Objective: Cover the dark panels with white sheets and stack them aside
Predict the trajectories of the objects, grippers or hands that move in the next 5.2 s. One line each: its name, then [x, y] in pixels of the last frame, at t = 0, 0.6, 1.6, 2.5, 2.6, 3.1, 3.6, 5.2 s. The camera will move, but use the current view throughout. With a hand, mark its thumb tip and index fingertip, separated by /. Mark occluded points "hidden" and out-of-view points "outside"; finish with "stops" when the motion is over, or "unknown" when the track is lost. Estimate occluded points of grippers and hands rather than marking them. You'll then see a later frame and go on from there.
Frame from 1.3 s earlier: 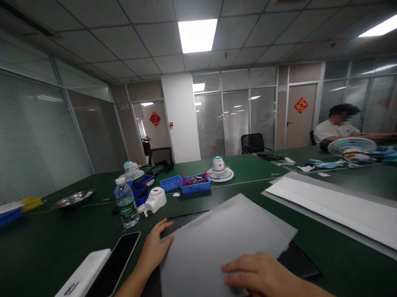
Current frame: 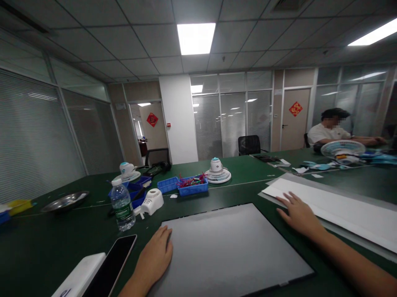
translucent grey sheet: [338, 205] [338, 214] [232, 243] [225, 248] [225, 248] [225, 248] hidden hidden
translucent grey sheet: [332, 229] [332, 229] [332, 229] [332, 229] [332, 229] [332, 229] [332, 229] [243, 255]
opaque white sheet: [338, 211] [338, 211] [338, 211] [338, 211] [348, 215] [311, 222] [227, 249] [224, 249]
left hand: [171, 243]/[172, 231] [175, 239]/[171, 230] [167, 233]/[170, 228] [167, 247]/[173, 229] [169, 245]/[173, 230] [171, 241]/[171, 231] [173, 244]/[169, 229] [172, 244]/[169, 230]
right hand: [279, 212]/[280, 202] [297, 210]/[302, 204] unknown

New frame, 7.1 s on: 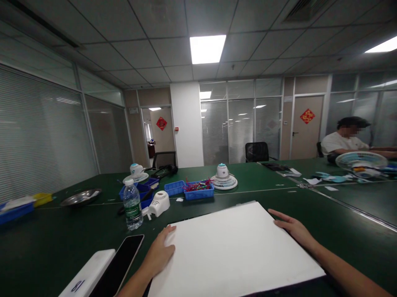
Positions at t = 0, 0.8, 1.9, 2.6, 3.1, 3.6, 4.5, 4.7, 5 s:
dark flat panel: hidden [251, 255] [325, 246] hidden hidden [255, 263] stops
translucent grey sheet: hidden hidden hidden hidden hidden [252, 255] [260, 261] [240, 258] [231, 252]
translucent grey sheet: [233, 247] [252, 236] hidden [380, 220] stops
opaque white sheet: [233, 248] [252, 237] hidden [379, 231] stops
left hand: [169, 248]/[175, 227] [182, 247]/[194, 234] [178, 242]/[175, 215] [176, 238]/[174, 219] [173, 230]/[179, 232] [182, 257]/[183, 251] [191, 254]/[190, 239] [184, 249]/[182, 235] [183, 248]/[182, 235]
right hand: [271, 221]/[269, 212] [296, 219]/[293, 217] [354, 254]/[332, 232] unknown

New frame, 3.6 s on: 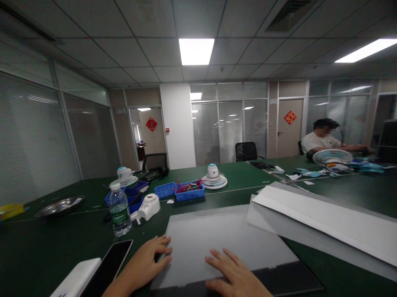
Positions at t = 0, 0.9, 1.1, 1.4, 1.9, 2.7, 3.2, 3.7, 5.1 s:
translucent grey sheet: [223, 243] [231, 249] [216, 248] [208, 244] [208, 244] hidden hidden hidden hidden
translucent grey sheet: [319, 233] [319, 232] [319, 232] [319, 232] [282, 249] [217, 247] [211, 247] [211, 247] hidden
translucent grey sheet: [329, 206] [329, 206] [329, 206] [329, 206] [329, 206] [329, 206] [329, 206] [328, 214] [216, 245]
left hand: [170, 258]/[172, 252] [179, 254]/[179, 240] [172, 250]/[171, 237] [172, 249]/[171, 236] [170, 247]/[170, 236] [169, 252]/[168, 234] [163, 250]/[166, 235] [166, 244]/[166, 237] [166, 242]/[161, 231]

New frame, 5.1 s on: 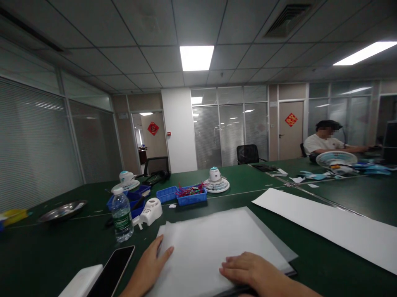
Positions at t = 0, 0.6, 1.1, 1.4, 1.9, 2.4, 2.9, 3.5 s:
translucent grey sheet: [223, 250] [224, 249] [216, 257] [216, 257] hidden hidden hidden hidden
opaque white sheet: [329, 221] [329, 221] [338, 230] [257, 235] [217, 251] [205, 255] [210, 252] [217, 232]
left hand: [169, 247]/[164, 236] [165, 251]/[165, 233] [163, 252]/[168, 237] [164, 252]/[168, 239] [166, 251]/[166, 237] [163, 254]/[166, 239] [171, 252]/[170, 240] [171, 262]/[173, 241]
right hand: outside/[221, 271] [270, 225]/[263, 219] [292, 217]/[289, 217] [250, 255]/[249, 258] [247, 271]/[233, 243] outside/[227, 256] [242, 281]/[231, 272] [263, 246]/[248, 236]

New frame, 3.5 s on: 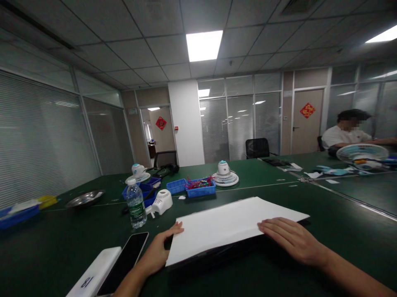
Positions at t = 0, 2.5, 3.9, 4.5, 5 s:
dark flat panel: [233, 241] [261, 280] [236, 249] stops
translucent grey sheet: hidden [259, 251] [234, 258] [236, 251] [236, 251]
translucent grey sheet: hidden hidden hidden [323, 213] [331, 214]
opaque white sheet: [230, 224] [354, 208] stops
left hand: [184, 249]/[185, 230] [178, 224]/[183, 224] [185, 244]/[188, 230] [187, 242]/[186, 226] [188, 244]/[187, 227]
right hand: [278, 241]/[262, 229] outside unknown

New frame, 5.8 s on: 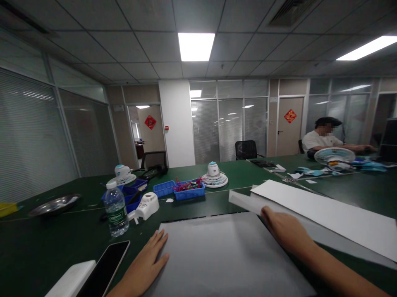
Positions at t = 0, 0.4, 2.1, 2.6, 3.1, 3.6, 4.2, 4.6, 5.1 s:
translucent grey sheet: [316, 216] [316, 216] [316, 216] [316, 216] [325, 214] [320, 219] [248, 252] [237, 255] [220, 254]
translucent grey sheet: [307, 229] [234, 256] [216, 248] hidden hidden hidden hidden hidden hidden
opaque white sheet: [329, 210] [329, 210] [313, 206] [222, 245] [218, 248] [218, 248] [213, 249] [219, 248] [218, 249]
left hand: [167, 254]/[168, 235] [170, 258]/[167, 236] [161, 248]/[162, 234] [161, 246]/[159, 233] [155, 259]/[164, 237] [166, 252]/[165, 238] [167, 255]/[164, 237] [163, 252]/[163, 236] [162, 257]/[163, 235]
right hand: [264, 218]/[264, 219] outside/[216, 284] [290, 207]/[285, 204] [233, 286]/[233, 284] [276, 212]/[276, 200] [271, 208]/[272, 213] [246, 229]/[246, 232] [265, 218]/[272, 222] [250, 229]/[251, 221]

